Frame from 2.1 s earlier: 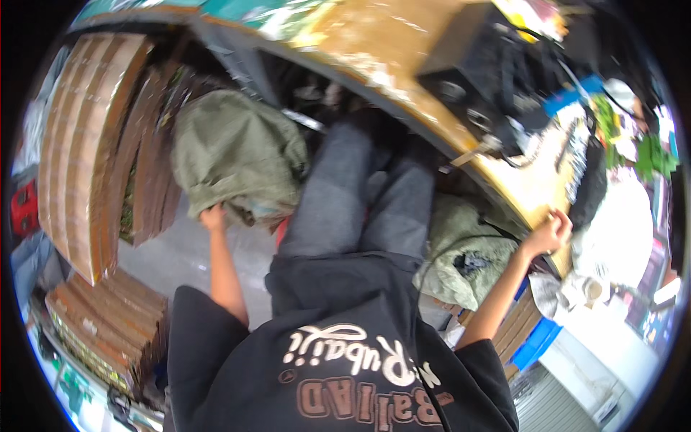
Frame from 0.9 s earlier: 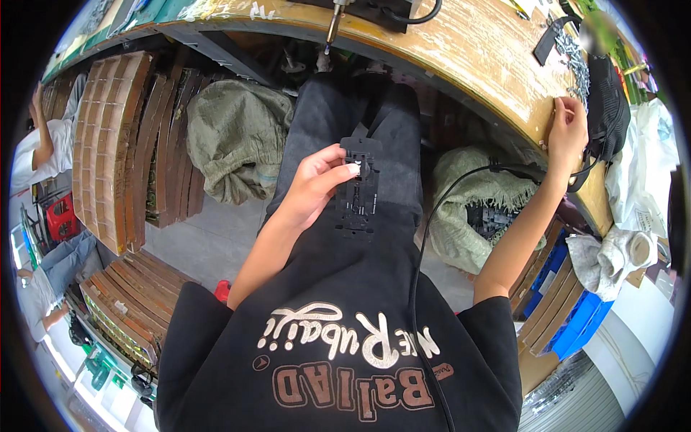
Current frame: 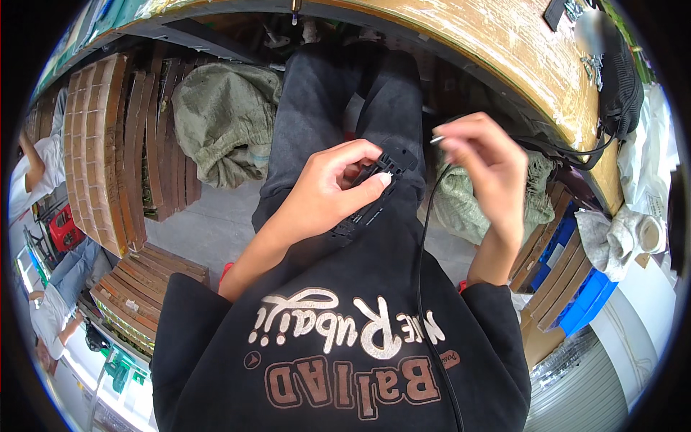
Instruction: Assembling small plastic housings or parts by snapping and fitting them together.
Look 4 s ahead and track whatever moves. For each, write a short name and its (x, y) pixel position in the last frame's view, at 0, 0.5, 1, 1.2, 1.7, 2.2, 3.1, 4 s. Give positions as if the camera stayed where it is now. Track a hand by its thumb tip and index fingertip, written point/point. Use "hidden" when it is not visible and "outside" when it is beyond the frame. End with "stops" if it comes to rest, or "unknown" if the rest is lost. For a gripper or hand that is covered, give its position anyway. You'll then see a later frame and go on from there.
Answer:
black plastic toy car chassis: (369, 191) (376, 182) (377, 183) (378, 183) (378, 182) (320, 196) (314, 91) (309, 86)
small silver pin: (437, 139) (400, 169) (400, 168) (401, 168) (405, 163) hidden hidden hidden
left hand: (387, 181)/(384, 173) (384, 192)/(382, 174) (386, 192)/(386, 175) (387, 193)/(387, 176) (383, 192)/(383, 171) (334, 169)/(356, 166) (324, 55)/(323, 46) (317, 51)/(315, 45)
right hand: (448, 145)/(443, 134) (410, 171)/(412, 163) (406, 171)/(409, 162) (407, 170)/(412, 160) (410, 168)/(410, 155) (371, 140)/(361, 129) (335, 126)/(338, 113) (328, 121)/(333, 111)

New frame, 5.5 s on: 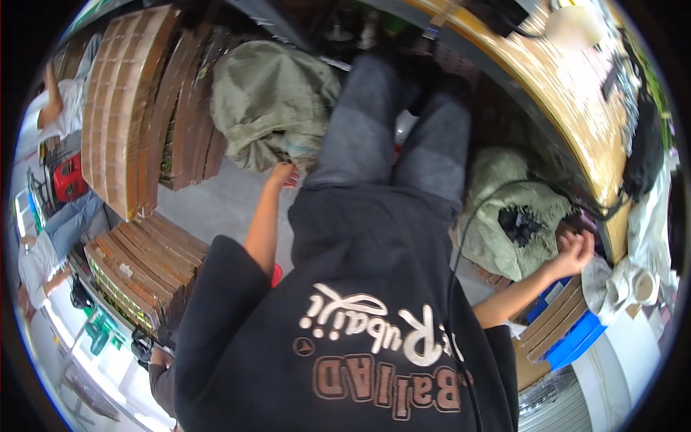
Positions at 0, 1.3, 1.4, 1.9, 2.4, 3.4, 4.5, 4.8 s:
black plastic toy car chassis: hidden (274, 169) (274, 169) (273, 160) (457, 193) (442, 213) (420, 211) (398, 126)
small silver pin: hidden hidden hidden hidden (530, 209) (504, 187) hidden hidden
left hand: (294, 166)/(297, 169) (271, 175)/(269, 179) (272, 175)/(273, 178) (266, 180)/(267, 171) (433, 228)/(447, 187) (441, 197)/(456, 231) (434, 212)/(465, 181) (418, 113)/(411, 82)
right hand: (579, 236)/(587, 234) (615, 140)/(623, 145) (621, 149)/(625, 153) (607, 163)/(611, 161) (524, 214)/(541, 209) (506, 191)/(518, 185) (474, 182)/(477, 170) (422, 179)/(426, 161)

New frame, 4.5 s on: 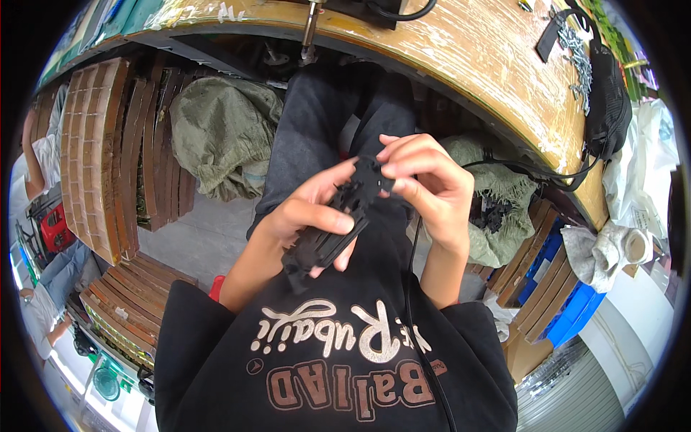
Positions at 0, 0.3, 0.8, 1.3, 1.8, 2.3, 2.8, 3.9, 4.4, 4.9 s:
black plastic toy car chassis: (335, 224) (311, 145) (311, 127) (304, 130) (304, 125) (304, 120) (310, 130) hidden hidden hidden
left hand: (345, 223)/(384, 185) (327, 128)/(318, 99) unknown
right hand: (389, 185)/(388, 172) (342, 190)/(346, 172) (345, 172)/(353, 166) (340, 172)/(349, 165) (337, 168)/(345, 161) (341, 162)/(349, 155) (342, 172)/(349, 160) (557, 197)/(570, 192) (575, 96)/(584, 88) (577, 98)/(578, 89)

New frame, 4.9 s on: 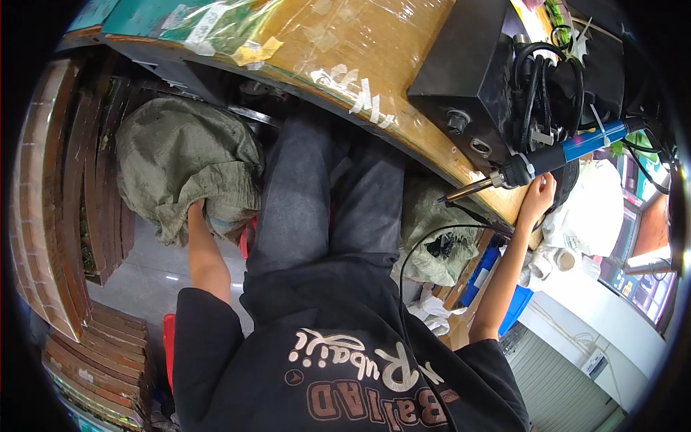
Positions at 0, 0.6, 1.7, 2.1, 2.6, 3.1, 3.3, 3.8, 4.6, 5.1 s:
black plastic toy car chassis: hidden hidden (347, 303) (386, 291) (406, 285) (416, 304) (422, 311) (405, 318) (381, 242) (394, 252)
left hand: (203, 181)/(207, 183) (209, 210)/(208, 213) (359, 290)/(349, 273) (403, 283)/(398, 262) (400, 281)/(409, 264) (405, 308)/(408, 291) (412, 317)/(413, 301) (425, 309)/(428, 278) (400, 222)/(392, 195) (414, 227)/(407, 196)
right hand: (541, 176)/(543, 168) (539, 172)/(541, 165) (538, 139)/(535, 135) (544, 143)/(544, 142) (443, 282)/(445, 274) (433, 289)/(438, 281) (434, 293)/(438, 284) (438, 283)/(445, 276) (395, 284)/(392, 257) (407, 290)/(409, 263)

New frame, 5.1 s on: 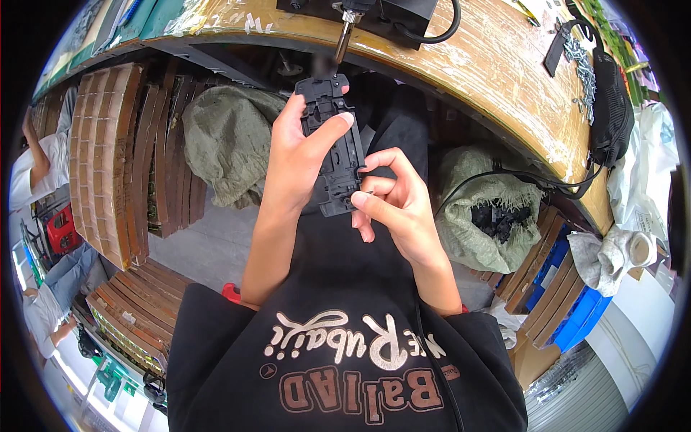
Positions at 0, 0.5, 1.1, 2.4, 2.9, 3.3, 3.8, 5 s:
black plastic toy car chassis: (333, 146) (325, 142) (324, 134) hidden hidden hidden hidden hidden
left hand: (348, 116)/(342, 92) (341, 113)/(335, 88) (342, 108)/(336, 85) (259, 192)/(261, 195) (257, 166)/(254, 162) (265, 170)/(269, 168) (258, 173)/(257, 176) (389, 190)/(391, 174)
right hand: (357, 196)/(367, 170) (352, 194)/(359, 170) (352, 187)/(359, 168) (514, 228)/(531, 227) (583, 139)/(589, 134) (583, 133)/(588, 127) (584, 124)/(587, 120) (510, 185)/(514, 172)

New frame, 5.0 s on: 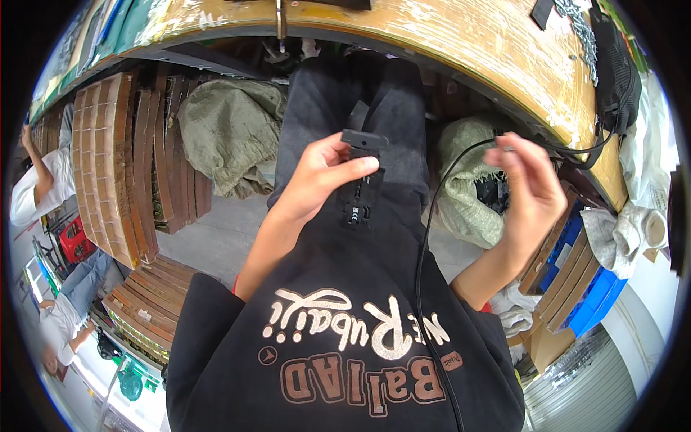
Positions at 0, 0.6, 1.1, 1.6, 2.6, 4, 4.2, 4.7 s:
black plastic toy car chassis: (361, 180) (356, 174) (343, 181) (348, 194) (332, 225) (302, 118) (300, 117) (301, 110)
small silver pin: (505, 149) (442, 176) (432, 173) (426, 172) (396, 194) hidden hidden hidden
left hand: (371, 164)/(374, 148) (331, 161)/(330, 141) (332, 194)/(295, 188) (339, 215)/(294, 201) (313, 152)/(368, 191) (309, 79)/(305, 65) (308, 77)/(304, 64) (309, 73)/(304, 60)
right hand: (509, 153)/(512, 137) (427, 185)/(442, 172) (430, 184)/(446, 172) (425, 180)/(445, 172) (398, 207)/(400, 186) (336, 172)/(349, 160) (337, 172)/(349, 160) (338, 162)/(350, 152)

